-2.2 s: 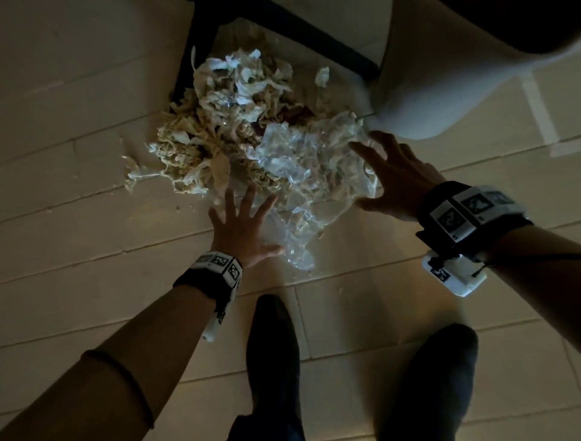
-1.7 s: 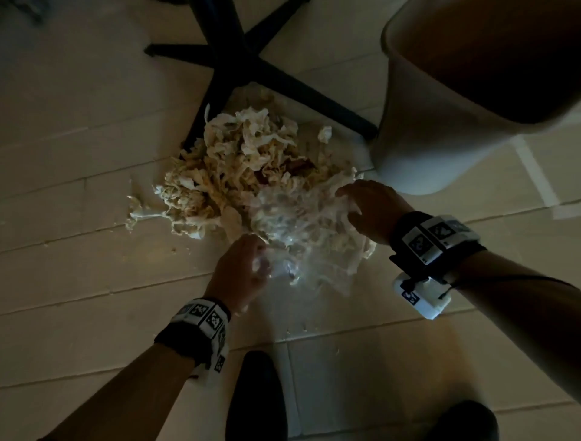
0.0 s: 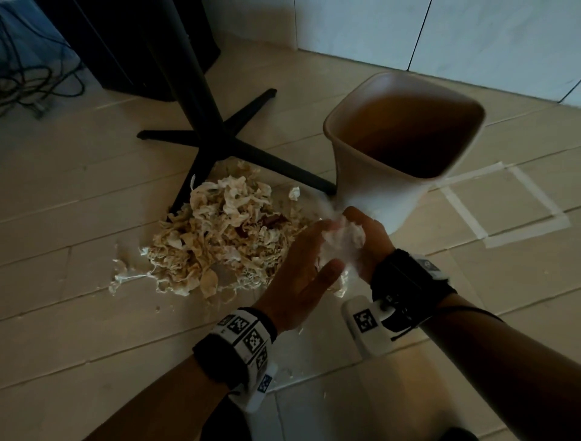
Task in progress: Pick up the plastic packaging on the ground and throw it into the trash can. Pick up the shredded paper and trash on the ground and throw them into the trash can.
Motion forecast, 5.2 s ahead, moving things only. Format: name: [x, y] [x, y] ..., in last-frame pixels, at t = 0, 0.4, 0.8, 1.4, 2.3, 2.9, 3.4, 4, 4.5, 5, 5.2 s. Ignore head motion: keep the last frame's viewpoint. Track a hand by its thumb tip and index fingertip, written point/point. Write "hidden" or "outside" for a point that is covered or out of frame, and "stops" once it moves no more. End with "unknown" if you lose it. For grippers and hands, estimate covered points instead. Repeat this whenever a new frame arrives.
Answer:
clear crumpled plastic packaging: [341, 240] [330, 247] [325, 230] [369, 194] [363, 128] [368, 142] [372, 153] stops
small wad of shredded paper: hidden hidden hidden hidden hidden hidden hidden [298, 197] [282, 214] [271, 189] [274, 192]
left hand: [341, 260]/[336, 222] [332, 251]/[330, 236] [337, 237]/[324, 213] [343, 245]/[324, 210] [295, 223]/[293, 216] [275, 182]/[250, 172] [273, 186]/[257, 168] [306, 212]/[300, 195] [288, 220]/[288, 212] [282, 196]/[273, 194] [296, 196]/[282, 200]
right hand: [337, 213]/[336, 217] [325, 218]/[314, 225] [325, 212]/[317, 214] [364, 156]/[355, 166] [342, 128]/[356, 88] [312, 157]/[302, 140] [313, 241]/[300, 236] [319, 247]/[308, 242] [332, 255]/[322, 249] [317, 233]/[313, 232] [320, 211]/[306, 225]

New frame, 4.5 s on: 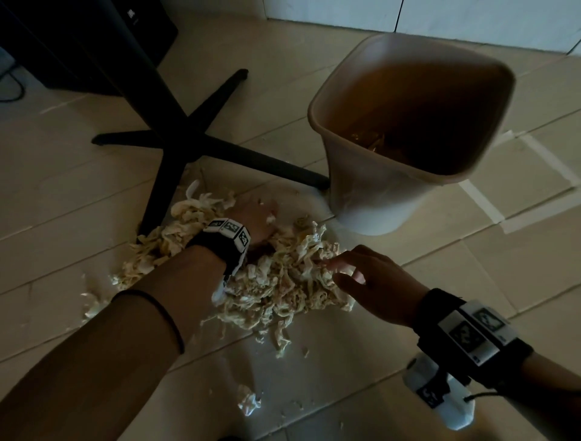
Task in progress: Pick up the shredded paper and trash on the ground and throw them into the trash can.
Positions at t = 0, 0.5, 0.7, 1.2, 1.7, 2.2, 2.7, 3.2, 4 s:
small wad of shredded paper: [270, 219] [251, 199] [254, 207] [305, 269] [320, 278] [355, 277] [354, 267] [342, 275] [354, 282]
left hand: [277, 226]/[276, 215] [266, 205]/[255, 206] [283, 208]/[264, 218] [324, 253]/[313, 262] [344, 280]/[319, 226] [352, 318]/[340, 250] [341, 297]/[337, 269] [338, 264]/[328, 239] [290, 350]/[297, 323]
right hand: [335, 273]/[321, 265] [314, 251]/[308, 247] [314, 225]/[299, 237] [330, 221]/[291, 252] [316, 246]/[298, 252] [343, 255]/[370, 251] [345, 257]/[332, 229] [321, 257]/[313, 247] [329, 291]/[335, 280]

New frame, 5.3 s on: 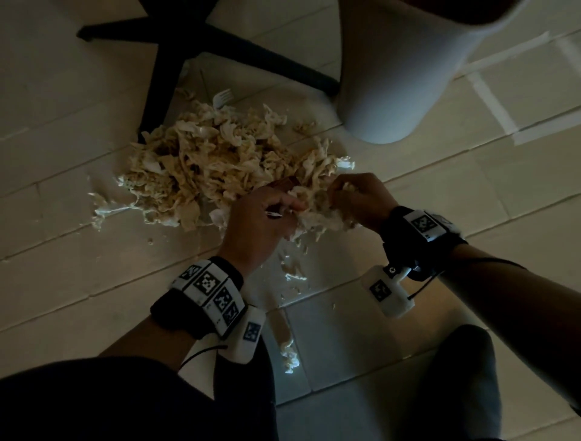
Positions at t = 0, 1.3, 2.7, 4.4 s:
small wad of shredded paper: [338, 198] [351, 143] outside [400, 12]
left hand: [296, 219]/[302, 206] [341, 147]/[333, 132] [270, 130]/[272, 123] [233, 91]/[212, 87]
right hand: [334, 196]/[330, 201] [338, 127]/[321, 128] outside [300, 153]/[293, 136]

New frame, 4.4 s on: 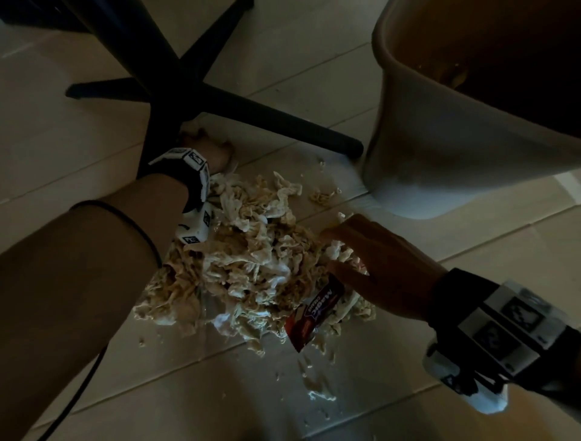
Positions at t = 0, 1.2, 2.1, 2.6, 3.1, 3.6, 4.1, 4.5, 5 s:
clump of beige shredded paper: [250, 205] [254, 216] [344, 267] [423, 230] hidden outside [502, 43] [486, 90] [486, 90]
left hand: [238, 152]/[213, 145] [265, 217]/[253, 184] [352, 257]/[357, 233] [358, 311]/[333, 234] [353, 317]/[359, 296] [360, 309]/[361, 288] [343, 271]/[342, 265] [308, 198]/[303, 187] [344, 185]/[321, 162]
right hand: [328, 260]/[316, 232] [331, 275]/[332, 225] [323, 317]/[306, 290] [383, 254]/[365, 240] unknown

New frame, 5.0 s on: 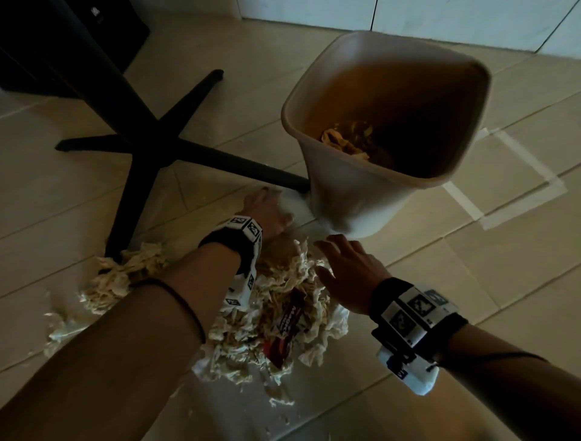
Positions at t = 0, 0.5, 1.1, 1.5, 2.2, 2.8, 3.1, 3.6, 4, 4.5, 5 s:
shredded paper bunch with red wrapper: [286, 320] [291, 321] [306, 325] [309, 280] [329, 298] [331, 275] [351, 265] [370, 175] [406, 21] [390, 89] [380, 133]
left hand: [296, 213]/[279, 197] [329, 287]/[315, 253] [319, 295]/[317, 272] [301, 259]/[305, 239] [346, 308]/[338, 281] [341, 307]/[317, 241] [345, 332]/[318, 254] [291, 311]/[291, 275] [291, 319]/[293, 286] [286, 313]/[291, 288] [253, 279]/[254, 259]
right hand: [314, 265]/[314, 238] [334, 285]/[320, 266] [343, 284]/[333, 268] [338, 264]/[319, 285] [332, 251]/[294, 274] [300, 294]/[297, 279] [332, 273]/[333, 267] [374, 185]/[352, 159] outside [361, 38]/[397, 18] [341, 90]/[353, 90]

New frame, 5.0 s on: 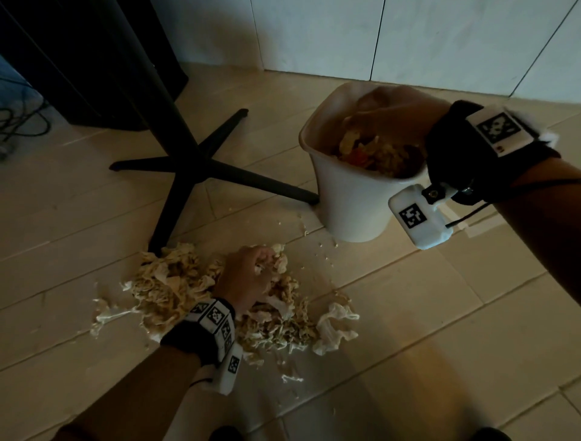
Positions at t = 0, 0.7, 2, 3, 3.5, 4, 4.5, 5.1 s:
handful of whitish shredded paper: [313, 327] [313, 327] [312, 313] [375, 89] [378, 125] [360, 157] stops
left hand: [271, 268]/[272, 254] [301, 243]/[292, 219] [316, 312]/[317, 289] [369, 3]/[355, 22] [403, 138]/[386, 109] [345, 102]/[345, 103] [220, 234]/[214, 231] [216, 267]/[194, 252]
right hand: [339, 120]/[348, 121] [315, 276]/[313, 257] [332, 300]/[330, 291] [327, 317]/[320, 306] [334, 335]/[324, 320] [334, 355]/[322, 327] [331, 320]/[323, 299] [318, 321]/[312, 297]

